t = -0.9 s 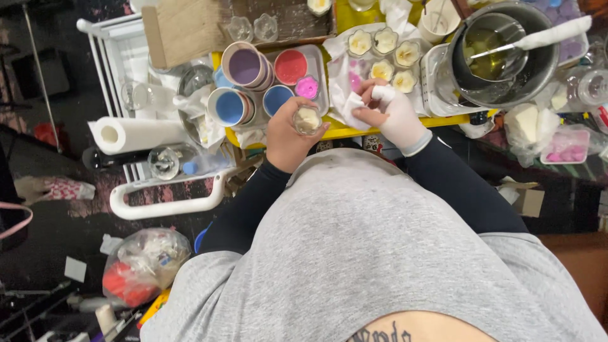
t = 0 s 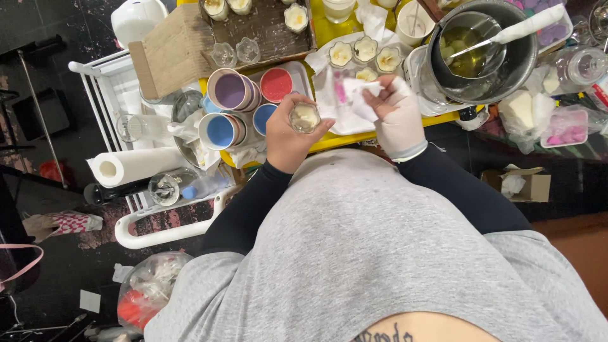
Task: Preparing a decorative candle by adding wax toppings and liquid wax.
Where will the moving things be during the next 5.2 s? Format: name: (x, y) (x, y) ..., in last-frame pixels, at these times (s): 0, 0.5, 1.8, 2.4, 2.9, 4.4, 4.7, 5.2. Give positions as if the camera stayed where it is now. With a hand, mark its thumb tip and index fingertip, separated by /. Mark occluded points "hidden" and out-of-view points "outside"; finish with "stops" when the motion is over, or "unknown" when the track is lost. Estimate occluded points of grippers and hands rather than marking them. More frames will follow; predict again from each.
small scalloped glass cup with cream wax: (304, 117) (306, 118) (280, 121) (313, 121) (362, 90) (367, 72) (376, 69) (411, 49)
crumpled white tissue: (361, 97) (351, 121) (315, 120) hidden hidden hidden hidden hidden
metal spoon with white wrapped handle: (502, 36) (502, 36) (502, 36) (502, 36) (502, 36) (492, 20) (499, 26) outside
left hand: (332, 122)/(310, 107) (333, 126)/(314, 108) (309, 120)/(287, 107) (340, 128)/(313, 102) (384, 107)/(369, 71) (387, 81)/(367, 49) (386, 83)/(378, 47) (433, 59)/(416, 31)
right hand: (366, 95)/(374, 84) (349, 118)/(350, 117) (313, 128)/(314, 124) (406, 96)/(407, 97) (551, 25)/(551, 13) (488, 25)/(484, 19) (491, 42)/(491, 33) (591, 47)/(594, 33)

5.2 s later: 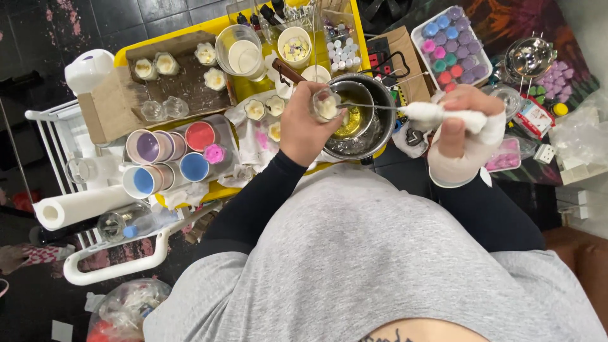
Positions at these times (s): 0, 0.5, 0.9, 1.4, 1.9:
small scalloped glass cup with cream wax: (325, 105) (337, 110) (341, 123) (329, 119) (331, 109)
metal spoon with white wrapped handle: (410, 111) (400, 140) (390, 148) (390, 116) (398, 105)
left hand: (345, 113)/(326, 89) (356, 116)/(338, 94) (355, 131)/(347, 106) (343, 123)/(333, 103) (339, 117)/(330, 92)
right hand: (451, 117)/(456, 102) (400, 168)/(421, 150) (385, 165)/(402, 152) (422, 89)/(419, 98) (438, 79)/(432, 88)

